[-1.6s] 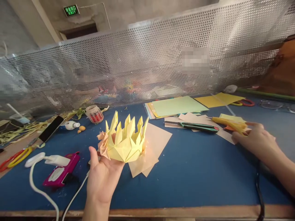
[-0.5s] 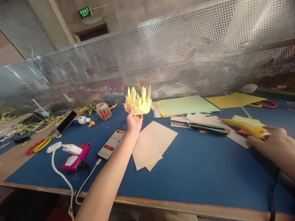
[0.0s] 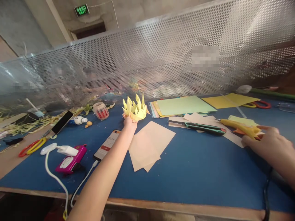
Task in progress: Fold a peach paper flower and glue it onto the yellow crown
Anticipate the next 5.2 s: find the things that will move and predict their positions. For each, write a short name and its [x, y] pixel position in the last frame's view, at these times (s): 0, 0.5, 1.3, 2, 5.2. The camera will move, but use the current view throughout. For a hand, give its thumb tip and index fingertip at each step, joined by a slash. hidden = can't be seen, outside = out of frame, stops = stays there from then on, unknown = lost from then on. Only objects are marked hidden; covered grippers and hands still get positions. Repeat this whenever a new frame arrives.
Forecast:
yellow glue gun: [243, 128] [251, 127] [242, 124] stops
peach paper sheet: [147, 158] [147, 158] [144, 157] [160, 153] [161, 159]
right hand: [239, 135]/[255, 128] [248, 132]/[266, 128] [235, 126]/[241, 120] [176, 173]/[166, 163] [169, 171]/[157, 159]

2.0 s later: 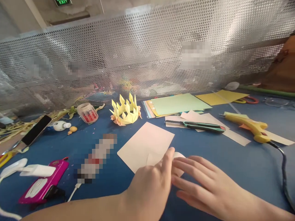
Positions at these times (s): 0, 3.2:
peach paper sheet: [161, 165] [166, 172]
right hand: [184, 189]/[170, 177] [172, 184]/[157, 169]

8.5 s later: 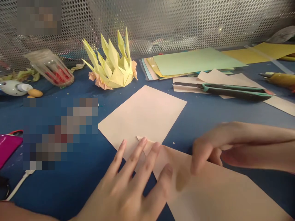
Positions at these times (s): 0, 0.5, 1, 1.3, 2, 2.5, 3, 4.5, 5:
peach paper sheet: [198, 181] [192, 173] [173, 161] [169, 156] [173, 155] [174, 155] [175, 156] [172, 154] [171, 153]
left hand: [162, 214]/[169, 168] outside/[167, 150] [173, 217]/[171, 144] outside/[192, 165] [156, 188]/[184, 171] [174, 218]/[182, 167] outside/[186, 171] outside/[185, 170] outside/[185, 170]

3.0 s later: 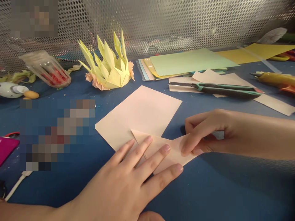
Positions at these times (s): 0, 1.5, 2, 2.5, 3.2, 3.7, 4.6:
peach paper sheet: [170, 153] [167, 151] [166, 150] [172, 153] [165, 153] [164, 165] [159, 160]
teal and black utility knife: [220, 90] [220, 90] [220, 90] [220, 90] [202, 81] [193, 88] [199, 101]
left hand: outside/[180, 167] outside/[180, 166] outside/[180, 166] [162, 211]/[176, 171] [166, 174]/[163, 143] [141, 147]/[149, 160] [155, 169]/[150, 166]
right hand: [189, 152]/[185, 158] [190, 148]/[186, 160] [178, 161]/[186, 156] unknown

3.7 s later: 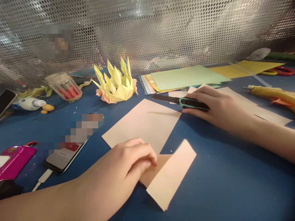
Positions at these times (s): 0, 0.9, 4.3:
peach paper sheet: [166, 173] [161, 168] hidden
teal and black utility knife: [189, 103] [195, 114] [185, 135]
left hand: [144, 157]/[152, 168] [157, 176]/[153, 175] unknown
right hand: [184, 108]/[183, 100] [192, 114]/[199, 110] [180, 141]/[175, 135]

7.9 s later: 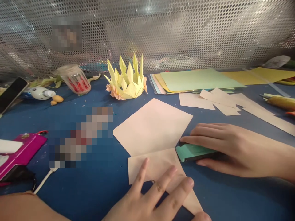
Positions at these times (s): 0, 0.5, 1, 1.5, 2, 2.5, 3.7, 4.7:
peach paper sheet: [164, 173] [164, 174] [163, 175] [163, 176] [164, 176] [164, 176] [171, 180] [180, 187]
teal and black utility knife: [191, 152] [185, 148] [183, 143] [178, 144] [174, 145] [170, 146] [175, 128] [178, 117]
peach paper strip: hidden hidden hidden hidden hidden hidden [155, 163] [219, 99]
left hand: [177, 216]/[197, 205] [176, 219]/[209, 217] outside/[210, 219] outside/[209, 218] outside/[209, 219] outside/[209, 219] [178, 220]/[207, 217] [175, 206]/[181, 170]
right hand: [198, 154]/[181, 143] [192, 154]/[173, 136] [188, 151]/[169, 133] [185, 152]/[167, 134] [180, 153]/[163, 136] [176, 153]/[159, 137] [177, 154]/[186, 156] [187, 124]/[182, 114]

